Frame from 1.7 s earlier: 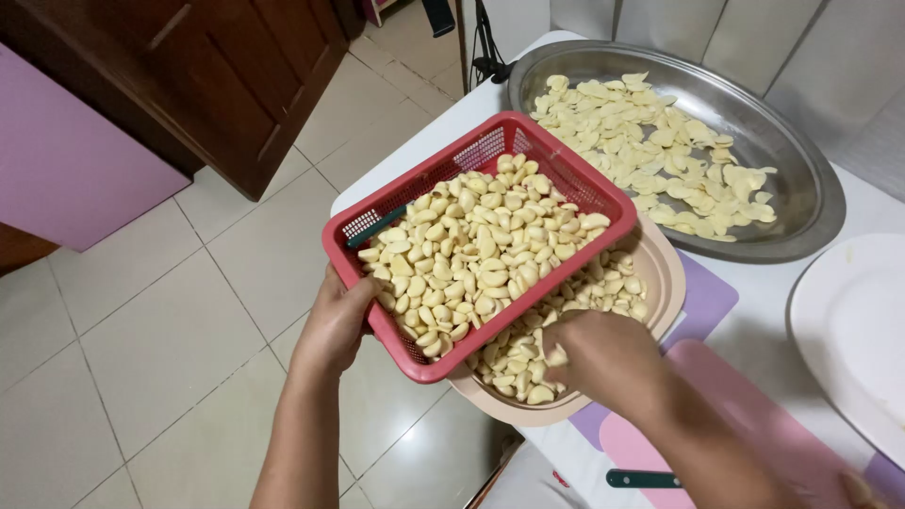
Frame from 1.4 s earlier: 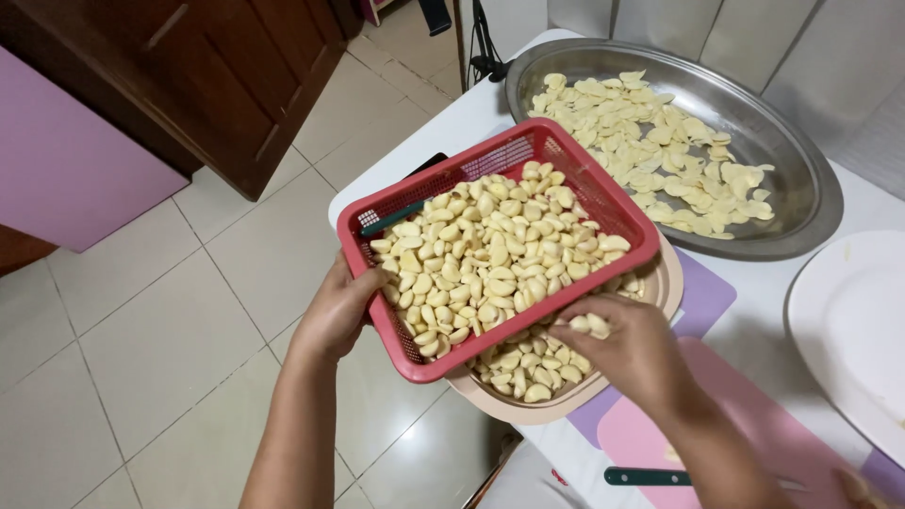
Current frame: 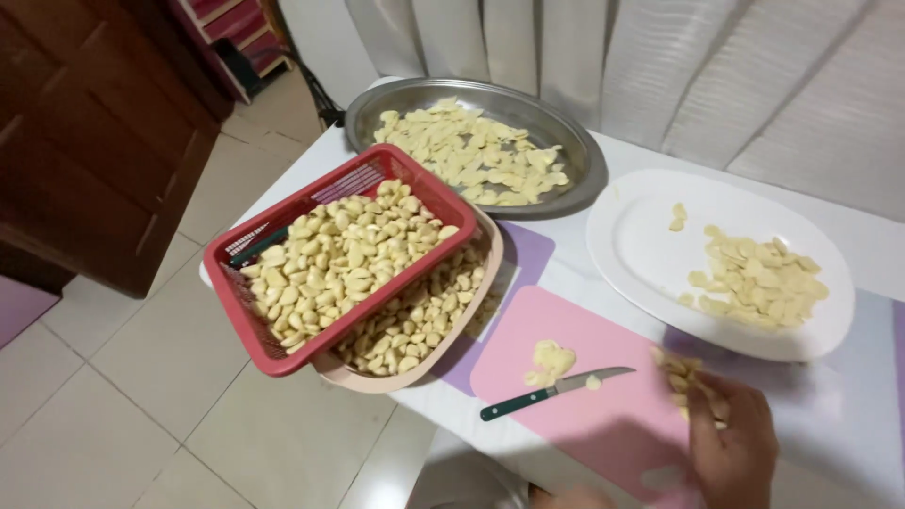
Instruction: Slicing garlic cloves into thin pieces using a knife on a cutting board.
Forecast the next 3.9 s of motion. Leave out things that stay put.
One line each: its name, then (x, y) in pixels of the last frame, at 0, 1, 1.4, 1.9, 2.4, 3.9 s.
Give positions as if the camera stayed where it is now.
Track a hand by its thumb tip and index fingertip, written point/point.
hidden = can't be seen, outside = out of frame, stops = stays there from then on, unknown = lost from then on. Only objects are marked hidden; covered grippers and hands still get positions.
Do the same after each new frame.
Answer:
green-handled paring knife: (556, 389) (558, 373) (550, 381) (579, 414) (582, 424) (511, 357)
handful of peeled garlic cloves: (687, 385) (734, 410) stops
peeled garlic clove: hidden hidden hidden (621, 403) (616, 407) (650, 408)
left hand: outside (532, 394)/(540, 370) (551, 408)/(555, 383) (551, 462)/(573, 415) (543, 483)/(572, 423) (499, 404)/(506, 353)
right hand: (695, 399)/(706, 384) (614, 381)/(610, 374) (728, 377)/(713, 355) (620, 417)/(626, 404) (616, 421)/(621, 412) (639, 423)/(653, 406)

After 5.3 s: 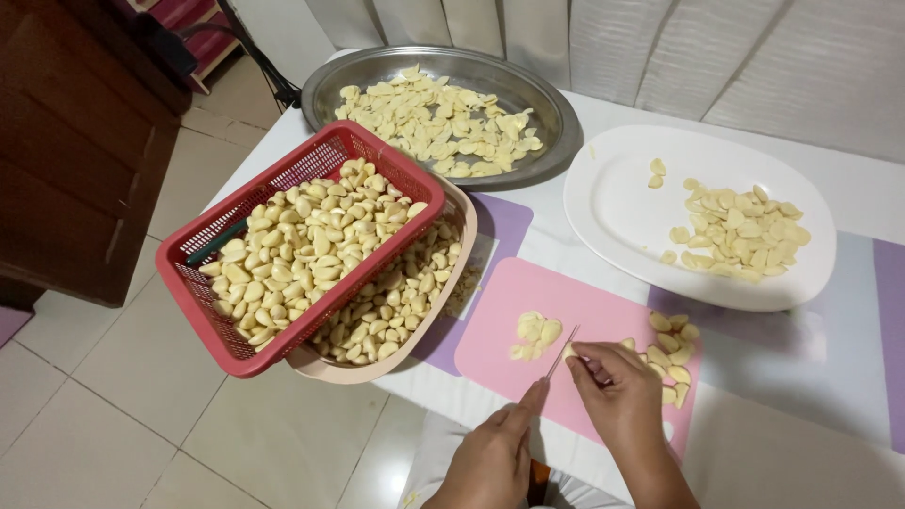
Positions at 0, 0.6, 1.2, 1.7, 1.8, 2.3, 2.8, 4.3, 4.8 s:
green-handled paring knife: (549, 375) (555, 379) (555, 380) (560, 372) (560, 373) (564, 365) (565, 368) (563, 375) (569, 359)
left hand: (524, 438)/(536, 388) (533, 457)/(540, 387) (539, 456)/(544, 388) (531, 462)/(544, 382) (531, 454)/(546, 382) (541, 431)/(550, 373) (530, 441)/(549, 378) (538, 459)/(546, 384) (556, 418)/(555, 364)

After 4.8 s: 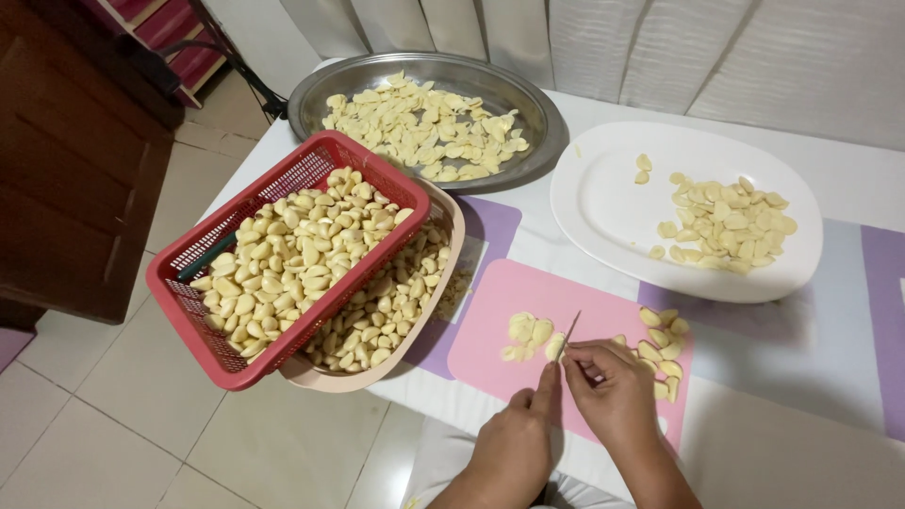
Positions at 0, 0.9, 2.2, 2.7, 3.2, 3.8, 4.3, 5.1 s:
green-handled paring knife: (557, 359) (550, 379) (551, 376) (546, 377) (526, 382) (543, 389) (535, 380) (523, 352)
peeled garlic clove: hidden hidden hidden hidden hidden (613, 334) (580, 349) (579, 336)
left hand: (547, 420)/(544, 365) (520, 452)/(537, 385) (529, 458)/(537, 384) (514, 449)/(532, 380) (501, 423)/(516, 382) (517, 431)/(533, 388) (510, 428)/(524, 381) (498, 414)/(505, 375)
right hand: (570, 363)/(569, 359) (571, 366)/(569, 361) (570, 365)/(570, 362) (567, 365)/(569, 350) (597, 342)/(613, 329) (617, 344)/(617, 328) (595, 351)/(586, 317) (579, 357)/(581, 330)

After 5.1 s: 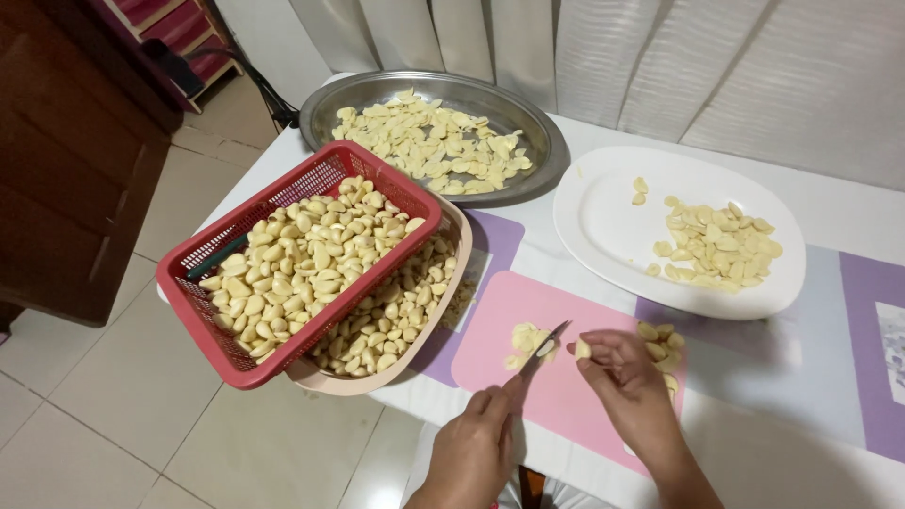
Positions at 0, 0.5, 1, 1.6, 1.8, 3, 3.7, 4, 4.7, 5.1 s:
green-handled paring knife: (529, 363) (499, 364) (524, 337) (522, 339) (520, 337) (530, 372) (559, 389) (558, 391) (563, 383) (560, 390)
peeled garlic clove: (583, 349) (550, 346) (543, 332) (531, 327) (528, 327) (580, 370) stops
left hand: (504, 424)/(511, 386) (484, 408)/(487, 379) (507, 363)/(511, 350) (509, 367)/(515, 329) (507, 365)/(515, 325) (529, 402)/(526, 382) (529, 451)/(547, 401) (524, 459)/(547, 404) (534, 448)/(552, 395) (531, 459)/(549, 399)
right hand: (582, 370)/(585, 343) (555, 365)/(546, 342) (553, 342)/(548, 323) (541, 338)/(532, 315) (540, 338)/(534, 319) (579, 384)/(577, 364) (579, 379)/(581, 367) stops

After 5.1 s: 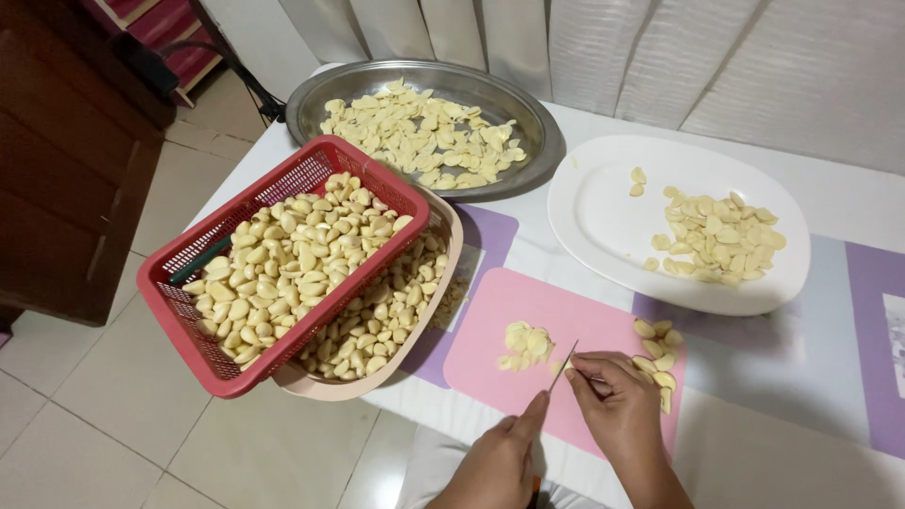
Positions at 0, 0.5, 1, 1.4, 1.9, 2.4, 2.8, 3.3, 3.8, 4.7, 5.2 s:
green-handled paring knife: (550, 387) (551, 391) (561, 372) (535, 380) (549, 393) (548, 392) (559, 374) (544, 388) (548, 396) stops
left hand: (520, 458)/(539, 397) (518, 460)/(537, 400) (539, 431)/(550, 381) (499, 446)/(519, 389) (514, 465)/(536, 401) (516, 461)/(532, 401) (528, 436)/(548, 386) (514, 445)/(530, 403) (518, 465)/(533, 405) stops

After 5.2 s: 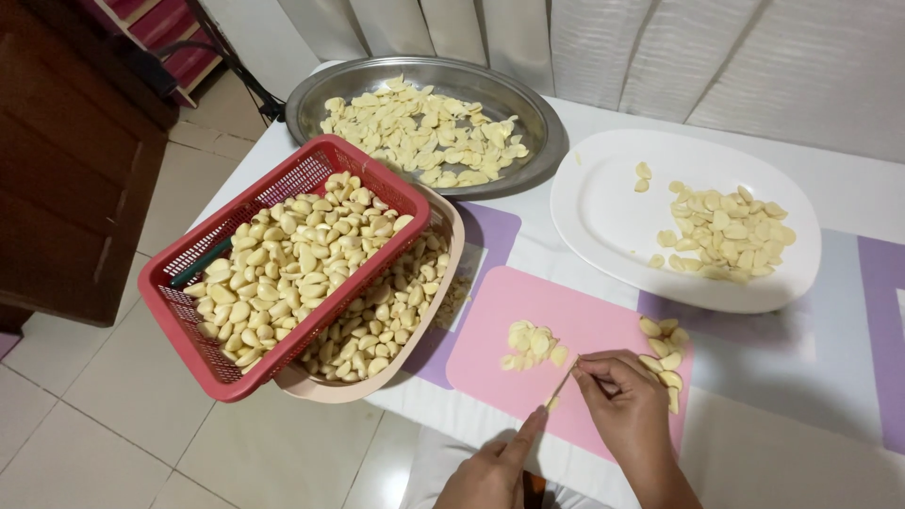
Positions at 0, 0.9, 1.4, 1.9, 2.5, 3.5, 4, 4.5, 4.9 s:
green-handled paring knife: (549, 402) (544, 395) (553, 400) (566, 376) (552, 400) (565, 379) (541, 388) (530, 423) (529, 387)
left hand: (520, 469)/(535, 413) (515, 458)/(529, 407) (519, 470)/(538, 411) (544, 437)/(556, 384) (513, 470)/(537, 407) (534, 443)/(553, 388) (498, 443)/(528, 395) (467, 471)/(518, 431) (492, 435)/(523, 391)
right hand: (578, 375)/(581, 372) (579, 378)/(581, 376) (578, 377)/(580, 375) (581, 376)/(581, 374) (579, 376)/(583, 376) (580, 374)/(582, 372) (572, 380)/(575, 370) (688, 291)/(699, 282) (637, 383)/(628, 365)

